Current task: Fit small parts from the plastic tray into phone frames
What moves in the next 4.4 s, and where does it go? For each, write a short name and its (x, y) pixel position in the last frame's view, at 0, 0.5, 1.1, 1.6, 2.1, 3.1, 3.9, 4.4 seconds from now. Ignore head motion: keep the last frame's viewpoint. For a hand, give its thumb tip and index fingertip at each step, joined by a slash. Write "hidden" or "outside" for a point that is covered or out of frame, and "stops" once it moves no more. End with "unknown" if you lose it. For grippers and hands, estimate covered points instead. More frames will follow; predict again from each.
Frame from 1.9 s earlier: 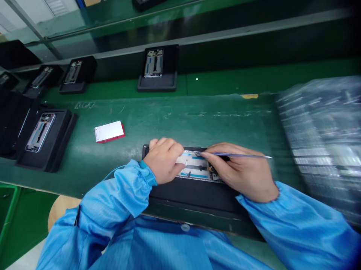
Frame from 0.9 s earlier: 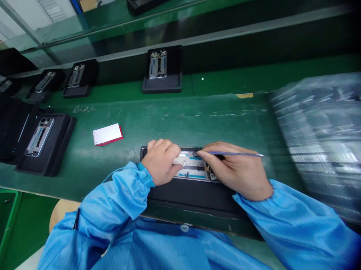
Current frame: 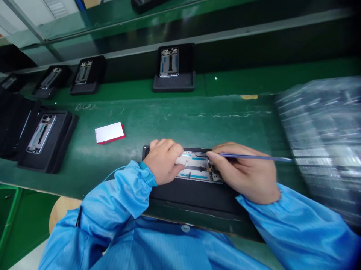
blue pry tool: (248, 157) (222, 201) (202, 213) (199, 213) (198, 212) (287, 25) (168, 190) (197, 178)
black tray with phone frame: (193, 180) (193, 180) (189, 174) (187, 171) (186, 169) (277, 39) (320, 40) (320, 40)
black tray with phone frame: (174, 68) (174, 68) (174, 68) (174, 68) (174, 68) (174, 68) (172, 162) (180, 174)
thin white cable: hidden hidden hidden hidden hidden hidden (137, 128) (149, 138)
left hand: (182, 164)/(179, 158) (184, 169)/(186, 160) (190, 176)/(188, 173) (182, 166)/(184, 163) (192, 168)/(191, 168) (138, 124)/(144, 122) (135, 128)/(134, 128) (150, 132)/(148, 131)
right hand: (210, 152)/(212, 157) (219, 198)/(213, 186) (210, 206)/(198, 198) (209, 204)/(198, 197) (208, 204)/(196, 196) (269, 25)/(281, 38) (170, 176)/(162, 165) (196, 175)/(195, 165)

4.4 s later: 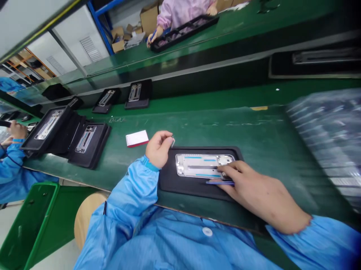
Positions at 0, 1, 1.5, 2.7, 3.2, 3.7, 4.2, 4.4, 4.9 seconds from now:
blue pry tool: (220, 182) (255, 180) (273, 191) (219, 171) (220, 169) (217, 165) (220, 162) (221, 161) (220, 166)
thin white cable: (173, 141) (205, 169) (246, 169) hidden hidden hidden (209, 157) (209, 157) hidden
left hand: (174, 136)/(172, 136) (218, 173)/(195, 163) (202, 166)/(199, 155) (206, 174)/(204, 159) stops
right hand: (218, 179)/(216, 170) (213, 174)/(210, 174) (244, 171)/(240, 168) (222, 161)/(211, 159) (222, 161)/(212, 158) (224, 159)/(216, 159) (218, 157)/(216, 158) (218, 158)/(212, 157) (217, 158)/(219, 161)

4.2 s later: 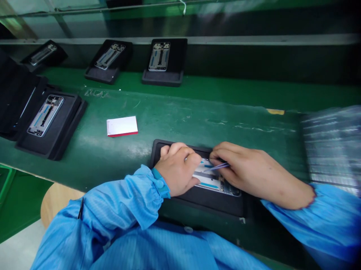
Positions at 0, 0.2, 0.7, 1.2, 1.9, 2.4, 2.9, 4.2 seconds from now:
blue pry tool: (218, 167) (219, 167) (216, 172) (214, 163) (212, 158) (209, 158) (217, 154) (213, 149)
thin white cable: (205, 159) (205, 159) hidden hidden hidden hidden (212, 158) (214, 159)
left hand: (197, 179)/(198, 165) (197, 179)/(198, 165) (197, 178)/(198, 164) (197, 178)/(198, 164) (195, 178)/(200, 161) (195, 178)/(201, 159) (195, 177)/(200, 158) (194, 177)/(197, 157)
right hand: (217, 162)/(213, 162) (216, 162)/(209, 160) (216, 163)/(215, 165) (216, 156)/(210, 160) (211, 156)/(208, 160) (212, 155)/(213, 159) (215, 156)/(209, 157) (215, 157)/(211, 154)

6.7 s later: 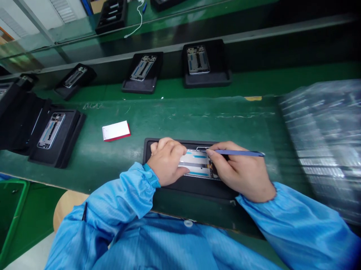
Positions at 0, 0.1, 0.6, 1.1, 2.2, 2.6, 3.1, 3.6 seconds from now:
blue pry tool: (236, 153) (229, 156) (238, 157) (230, 155) (213, 141) (234, 147) (225, 149) (223, 139)
right hand: (208, 150)/(206, 150) (207, 151)/(204, 151) (207, 151)/(205, 151) (204, 153)/(202, 152) (200, 147)/(200, 151) (205, 148)/(204, 152) (203, 149)/(201, 151) (201, 144)/(202, 149)

